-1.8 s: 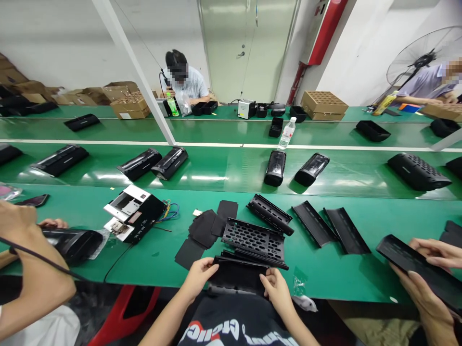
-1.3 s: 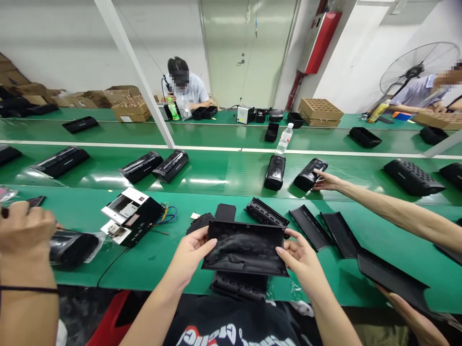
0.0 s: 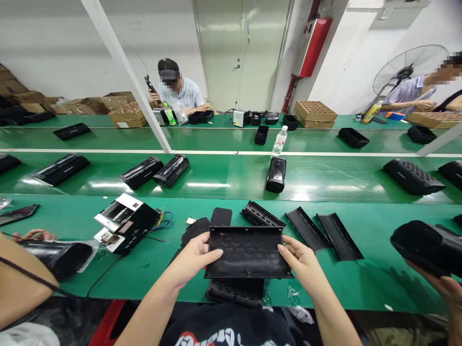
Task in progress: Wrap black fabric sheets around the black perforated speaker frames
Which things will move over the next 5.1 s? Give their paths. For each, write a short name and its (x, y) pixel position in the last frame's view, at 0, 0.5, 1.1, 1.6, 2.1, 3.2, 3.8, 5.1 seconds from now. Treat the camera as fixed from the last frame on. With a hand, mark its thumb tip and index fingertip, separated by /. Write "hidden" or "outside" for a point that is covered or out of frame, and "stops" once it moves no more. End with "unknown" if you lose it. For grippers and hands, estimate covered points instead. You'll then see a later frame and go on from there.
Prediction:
black fabric-lined speaker frame: (247, 253) (249, 253) (309, 271) (334, 278) (328, 270) (334, 277) stops
black fabric sheet: (221, 217) (221, 217) (221, 217) (221, 217) (214, 225) (246, 262) (254, 260) (237, 263)
left hand: (225, 250)/(226, 235) (228, 246)/(231, 244) (219, 235)/(217, 235) (208, 236)/(208, 232) (209, 229)/(209, 227) (217, 239)/(227, 229) (235, 266)/(241, 248) (241, 263)/(247, 264)
right hand: (279, 245)/(274, 240) (280, 251)/(273, 249) unknown

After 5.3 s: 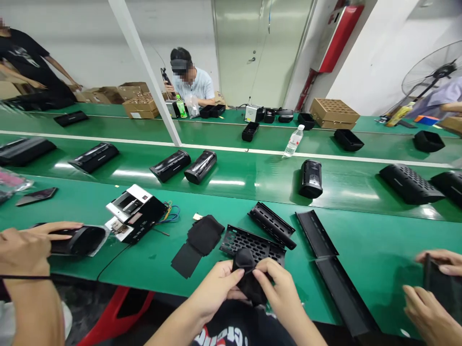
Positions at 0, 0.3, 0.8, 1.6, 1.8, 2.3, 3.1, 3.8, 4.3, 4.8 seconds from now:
black perforated speaker frame: (242, 286) (242, 286) (242, 286) (242, 286) (242, 286) (240, 284) (241, 285) (255, 277) stops
black fabric sheet: (248, 272) (290, 253) (314, 264) (266, 258) (263, 262) (241, 281) (239, 289) (255, 290) (258, 284) (251, 285)
black fabric sheet: hidden (240, 254) (218, 233) (224, 242) stops
left hand: (250, 270)/(254, 272) (233, 253)/(235, 254) (213, 232)/(212, 226) (249, 251)/(249, 248) (245, 249)/(247, 248) (216, 286)/(226, 287) (221, 267)/(221, 266) (234, 266)/(232, 245) (229, 255)/(226, 250) (229, 260)/(229, 261)
right hand: (258, 271)/(256, 280) (305, 249)/(302, 250) (335, 253)/(329, 246) (301, 248)/(285, 242) (286, 256)/(280, 248) (269, 304)/(252, 298) (264, 288)/(266, 288) (286, 270)/(285, 268) (285, 267)/(281, 262) (277, 268)/(273, 264)

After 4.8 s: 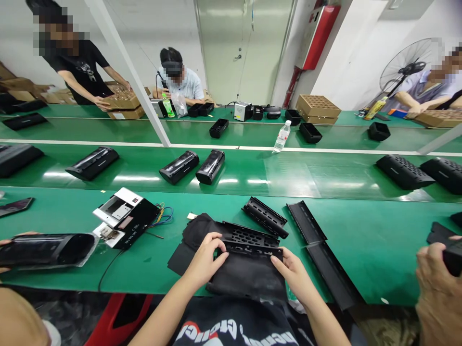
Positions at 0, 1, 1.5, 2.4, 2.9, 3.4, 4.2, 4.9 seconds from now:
black perforated speaker frame: (249, 267) (252, 263) (254, 260) (259, 250) (302, 234) (333, 223) stops
black fabric sheet: (248, 276) (252, 264) (254, 260) (259, 251) (302, 235) (333, 223) stops
black fabric sheet: (204, 229) (204, 229) (204, 229) (204, 229) (214, 233) (210, 230) (245, 244) (240, 244)
left hand: (226, 254)/(226, 256) (235, 259)/(235, 241) (231, 252)/(231, 235) (230, 238)/(228, 228) (214, 244)/(209, 240) (208, 232)/(199, 230) (229, 240)/(232, 234) (244, 244)/(240, 251)
right hand: (272, 257)/(268, 254) (277, 250)/(271, 247) (282, 248)/(274, 242) (292, 251)/(290, 253) unknown

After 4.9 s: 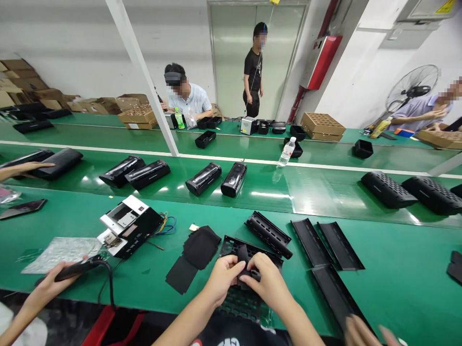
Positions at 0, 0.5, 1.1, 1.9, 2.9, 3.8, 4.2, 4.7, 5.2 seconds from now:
black perforated speaker frame: (242, 304) (242, 304) (242, 304) (242, 304) (233, 301) (233, 309) (248, 283) (256, 275) (256, 268)
black fabric sheet: (243, 261) (246, 265) (314, 252) (264, 272) (233, 297) (236, 301) (247, 280) (254, 275) (255, 267)
black fabric sheet: hidden hidden (246, 246) (245, 256) (245, 256) (245, 256) hidden hidden hidden
left hand: (248, 262)/(243, 269) (249, 261)/(243, 268) (231, 245)/(224, 251) (249, 262)/(249, 256) (209, 303)/(223, 298) (214, 279)/(209, 279) (225, 256)/(222, 250) (235, 264)/(238, 254) (233, 252)/(237, 249)
right hand: (247, 271)/(252, 270) (248, 265)/(247, 271) (342, 252)/(336, 251) (302, 258)/(283, 249) (258, 324)/(245, 318) (260, 299)/(266, 297) (273, 277)/(273, 276) (279, 262)/(284, 271) (281, 259)/(276, 259)

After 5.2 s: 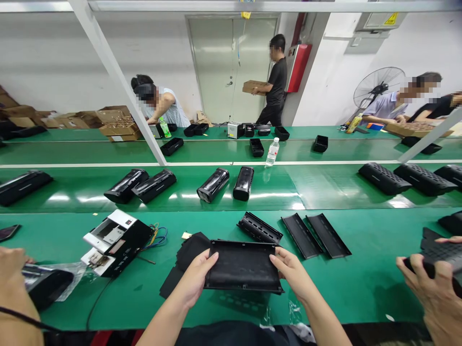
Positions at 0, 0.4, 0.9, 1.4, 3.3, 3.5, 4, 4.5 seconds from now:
black perforated speaker frame: (244, 266) (245, 265) (249, 265) (248, 264) (351, 273) (351, 273) hidden hidden
black fabric sheet: (244, 266) (245, 265) (248, 265) (247, 264) (351, 273) (351, 273) hidden hidden
left hand: (222, 255)/(227, 251) (220, 255)/(226, 244) (225, 270)/(228, 246) (224, 262)/(230, 247) (220, 248)/(217, 249) (221, 247)/(218, 247) (220, 248)/(216, 252) (234, 256)/(231, 248)
right hand: (270, 255)/(267, 256) (276, 257)/(273, 252) (279, 258)/(274, 249) (279, 267)/(275, 243) (294, 278)/(292, 277) (257, 264)/(256, 257) (259, 249)/(256, 248) (234, 261)/(235, 265)

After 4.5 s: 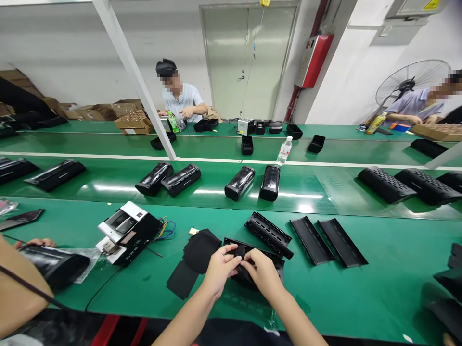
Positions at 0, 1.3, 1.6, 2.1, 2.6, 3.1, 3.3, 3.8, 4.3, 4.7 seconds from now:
black fabric sheet: (243, 261) (262, 266) (241, 273) (253, 264) (251, 266) (244, 258) (244, 260) (241, 260) (250, 264) (252, 264)
left hand: (242, 256)/(239, 248) (258, 260)/(267, 256) (228, 246)/(258, 250) (219, 244)/(245, 249) (230, 251)/(232, 262) (228, 247)/(224, 248) (231, 244)/(226, 245) (219, 244)/(215, 249) (226, 251)/(223, 241) (225, 249)/(223, 238)
right hand: (241, 261)/(243, 266) (273, 259)/(267, 261) (267, 272)/(269, 250) (278, 256)/(271, 251) (272, 260)/(267, 265) (261, 262)/(262, 264) (261, 261)/(263, 265) (264, 253)/(269, 244) (277, 256)/(272, 247) (284, 252)/(279, 241)

